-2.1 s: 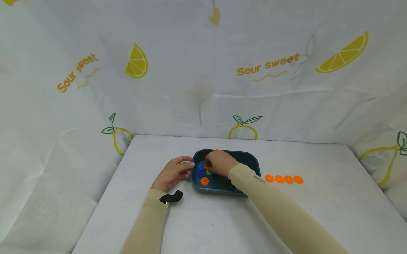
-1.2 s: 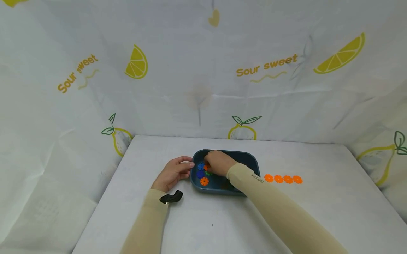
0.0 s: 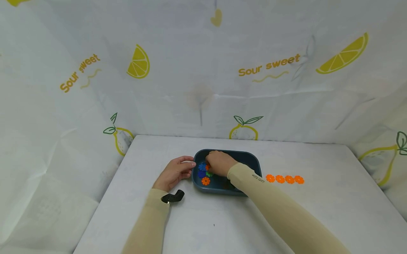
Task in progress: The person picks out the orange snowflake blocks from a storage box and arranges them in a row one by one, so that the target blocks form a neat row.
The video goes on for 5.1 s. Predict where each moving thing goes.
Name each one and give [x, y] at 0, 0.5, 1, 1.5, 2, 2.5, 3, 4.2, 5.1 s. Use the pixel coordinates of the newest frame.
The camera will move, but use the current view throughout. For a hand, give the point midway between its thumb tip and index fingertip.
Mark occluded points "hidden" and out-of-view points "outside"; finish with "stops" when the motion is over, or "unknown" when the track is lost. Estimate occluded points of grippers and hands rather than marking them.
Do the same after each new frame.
orange snowflake block: [208, 167] [222, 162] [272, 162] [310, 174] [314, 179] stops
right hand: [213, 170] [225, 163] [276, 165] [315, 178] [317, 182] stops

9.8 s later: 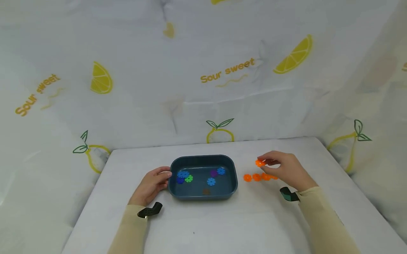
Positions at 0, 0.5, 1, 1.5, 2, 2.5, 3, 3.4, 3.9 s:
orange snowflake block: [260, 163] [288, 166] [294, 171] stops
right hand: [264, 164] [293, 169] [299, 174] stops

